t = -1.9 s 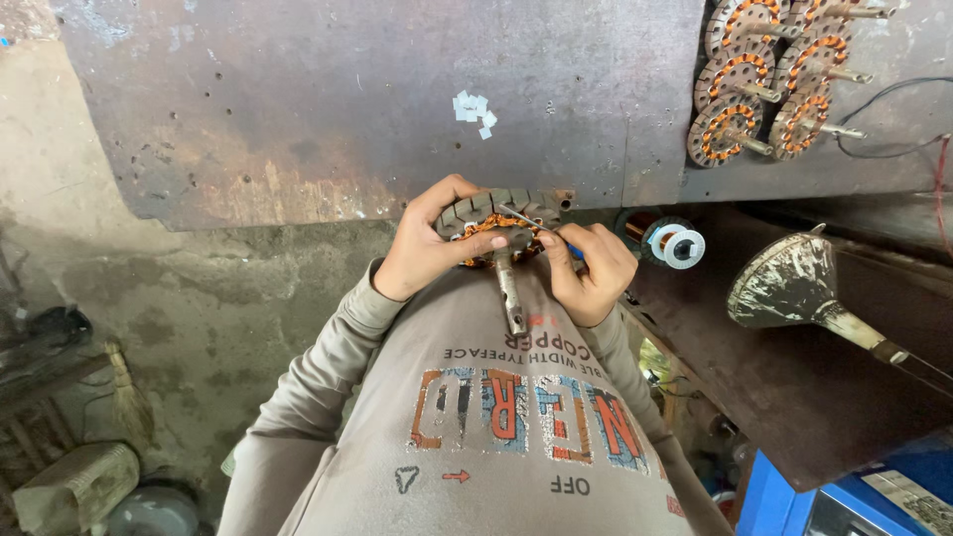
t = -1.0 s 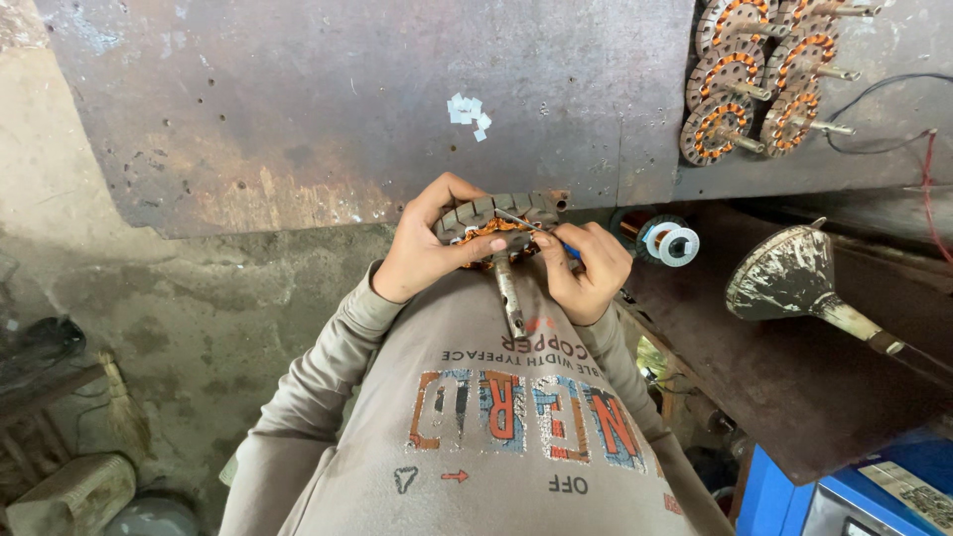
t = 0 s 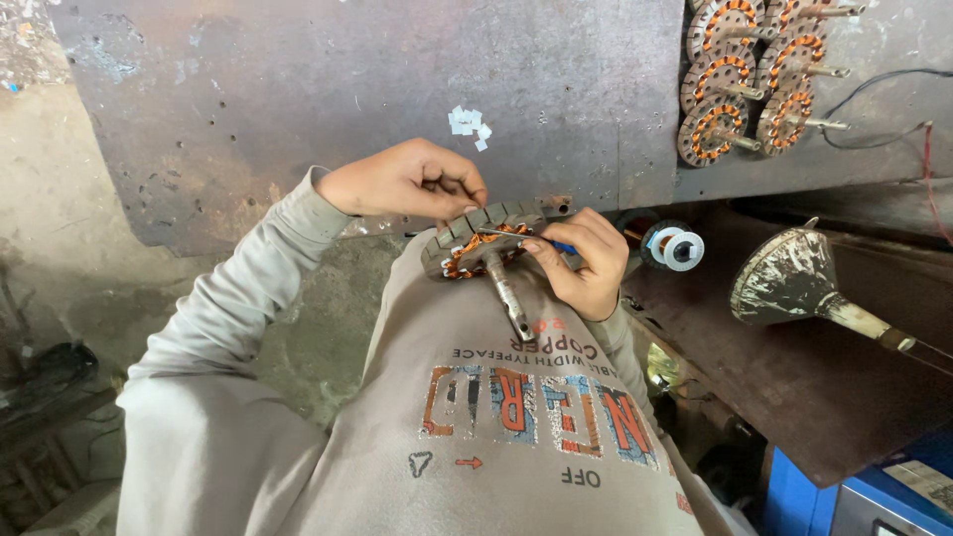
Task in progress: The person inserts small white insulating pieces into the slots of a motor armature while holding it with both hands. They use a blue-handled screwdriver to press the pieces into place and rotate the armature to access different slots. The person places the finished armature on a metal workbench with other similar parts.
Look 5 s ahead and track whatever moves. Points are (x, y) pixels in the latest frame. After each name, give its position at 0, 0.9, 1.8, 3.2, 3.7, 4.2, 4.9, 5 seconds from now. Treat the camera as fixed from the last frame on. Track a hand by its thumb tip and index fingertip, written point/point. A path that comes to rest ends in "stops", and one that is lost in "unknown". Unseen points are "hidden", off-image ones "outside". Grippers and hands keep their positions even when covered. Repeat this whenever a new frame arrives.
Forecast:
blue-handled screwdriver: (539, 240) (577, 210) (576, 187) (575, 190) (572, 188) (575, 188) (571, 182) (568, 181)
left hand: (466, 212)/(484, 207) (482, 199)/(495, 190) (470, 214)/(488, 212) (472, 218)/(500, 208) (469, 216)/(484, 217) (462, 215)/(481, 209) (451, 212)/(469, 205) (455, 220)/(472, 204)
right hand: (526, 241)/(546, 234) (562, 202)/(560, 203) (557, 189)/(548, 189) (553, 194)/(547, 194) (547, 192)/(545, 196) (549, 192)/(547, 192) (547, 186)/(542, 189) (545, 185)/(540, 189)

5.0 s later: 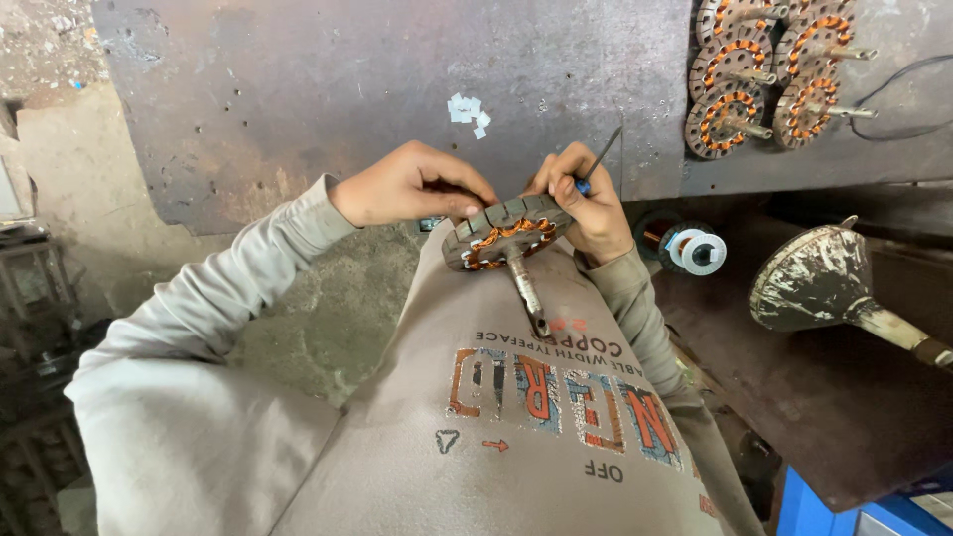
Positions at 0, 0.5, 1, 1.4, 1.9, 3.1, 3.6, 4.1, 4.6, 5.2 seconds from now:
copper-wound motor armature with shaft: (509, 237) (506, 240) (504, 241) (504, 237) (502, 241) (504, 241) (498, 259) (497, 257) (493, 242) (513, 243)
blue-handled screwdriver: (588, 179) (583, 176) (580, 177) (582, 174) (576, 174) (581, 174) (562, 181) (552, 173) (552, 165) (582, 190)
left hand: (473, 213)/(490, 199) (474, 210)/(485, 215) (477, 207)/(488, 217) (482, 202)/(496, 216) (471, 212)/(485, 223) (470, 214)/(485, 229) (464, 233)/(480, 224) (467, 230)/(481, 226) (475, 211)/(480, 221) (484, 204)/(494, 211)
right hand: (565, 181)/(559, 186) (560, 182)/(555, 187) (559, 183)/(552, 187) (561, 181)/(555, 185) (554, 183)/(550, 186) (552, 181)/(553, 187) (534, 186)/(536, 189) (531, 191)/(532, 197) (525, 179)/(532, 184) (549, 196)/(555, 206)

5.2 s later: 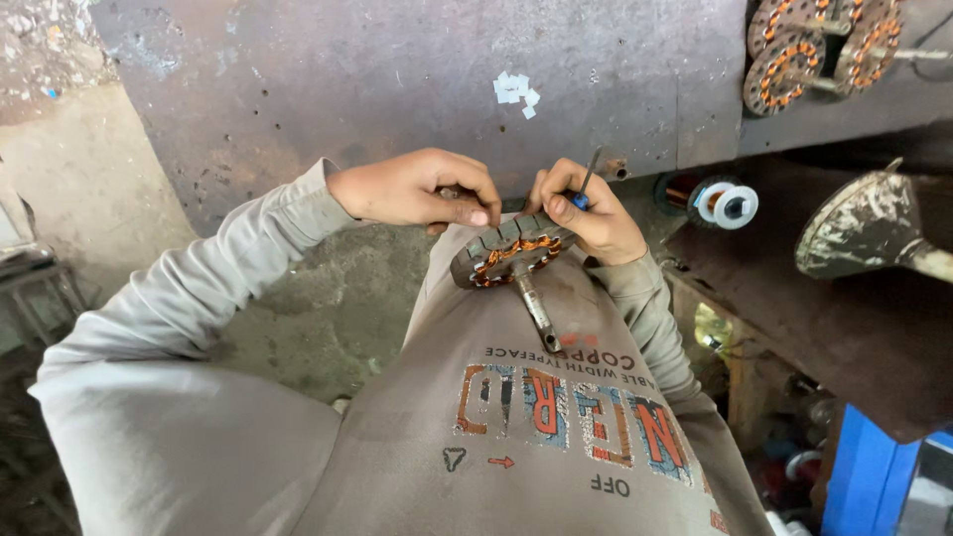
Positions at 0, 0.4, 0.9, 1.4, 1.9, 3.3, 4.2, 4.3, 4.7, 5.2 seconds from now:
copper-wound motor armature with shaft: (515, 255) (531, 252) (542, 256) (554, 262) (560, 261) (550, 246) (560, 247) stops
blue-handled screwdriver: (584, 192) (609, 208) (617, 207) (626, 217) (637, 227) (645, 210) (658, 218) (660, 220) (657, 215) (661, 212)
left hand: (481, 220)/(493, 224) (501, 219)/(513, 219) (518, 223)/(551, 190) (524, 228)/(552, 205) (557, 226)/(564, 215) (534, 211)/(555, 200) (564, 210)/(580, 201) (559, 208)/(568, 203) (536, 205)/(543, 197) (565, 201)/(583, 183)
right hand: (549, 203)/(556, 209) (577, 209)/(578, 217) (585, 209)/(586, 213) (597, 215)/(596, 221) (612, 224)/(608, 229) (626, 210)/(610, 211) (635, 214)/(619, 218) (637, 215)/(624, 218) (630, 213)/(619, 217) (641, 210)/(625, 216)

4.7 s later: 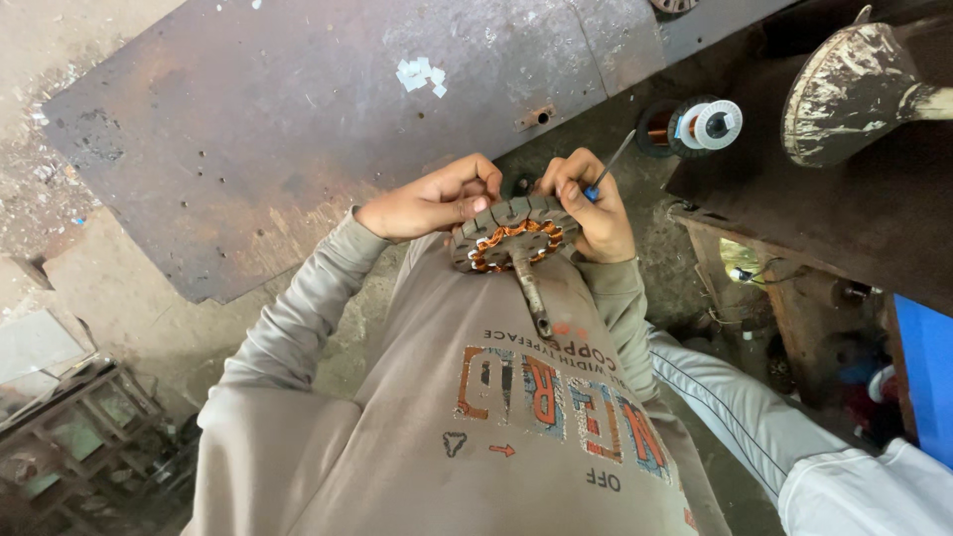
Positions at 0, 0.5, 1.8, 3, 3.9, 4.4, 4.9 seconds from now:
blue-handled screwdriver: (599, 183) (599, 180) (602, 181) (600, 192) (607, 186) (610, 186) (619, 187)
left hand: (484, 206)/(491, 196) (500, 197)/(514, 175) (508, 194)/(538, 175) (512, 212)/(517, 205) (516, 244)/(495, 229) (502, 238)/(510, 216) (515, 237)/(515, 204)
right hand: (568, 190)/(567, 195) (575, 185)/(570, 192) (569, 180)/(571, 191) (569, 196)/(571, 202) (584, 186)/(580, 194) stops

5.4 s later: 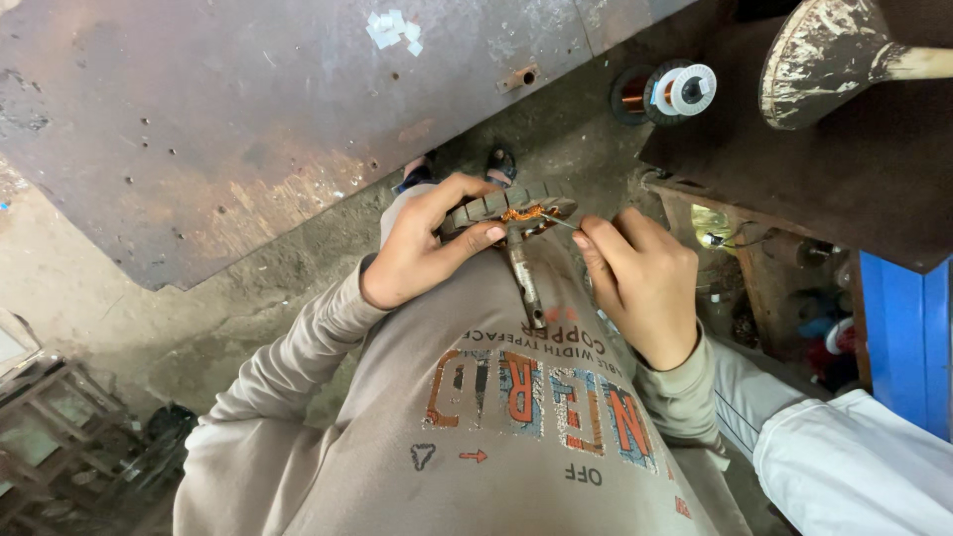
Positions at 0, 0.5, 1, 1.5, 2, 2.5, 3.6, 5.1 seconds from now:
blue-handled screwdriver: (573, 228) (564, 244) (567, 250) (565, 253) (628, 248) (564, 237) (532, 130) (527, 265)
left hand: (500, 234)/(495, 197) (497, 236)/(495, 199) (498, 238)/(496, 205) (504, 240)/(500, 209) (483, 233)/(479, 203) (491, 235)/(489, 197) (466, 171)/(493, 166) (468, 143)/(478, 162)
right hand: (577, 236)/(588, 230) (537, 235)/(549, 235) (538, 230)/(548, 239) (538, 237)/(544, 240) (587, 218)/(594, 233) (520, 215)/(534, 207) (509, 157)/(520, 151) (515, 257)/(512, 239)

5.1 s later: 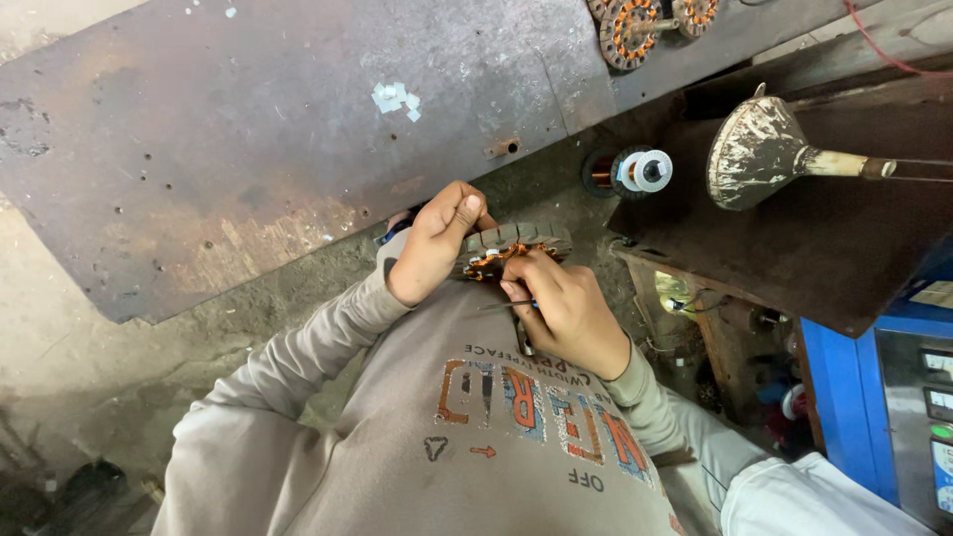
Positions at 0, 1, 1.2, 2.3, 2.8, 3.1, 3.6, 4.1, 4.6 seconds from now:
copper-wound motor armature with shaft: (506, 252) (514, 254) (498, 271) (511, 261) stops
blue-handled screwdriver: (524, 302) (515, 298) (545, 246) (573, 251) stops
left hand: (474, 198)/(481, 215) (462, 201)/(465, 221) (465, 208)/(468, 227) (487, 234)/(495, 232) (505, 228)/(498, 235) (507, 228)/(500, 235) (503, 227)/(498, 231) (500, 225)/(498, 228) (497, 220)/(496, 225)
right hand: (513, 295)/(513, 279) (518, 298)/(524, 279) (528, 258)/(541, 233) (539, 246)/(543, 225) stops

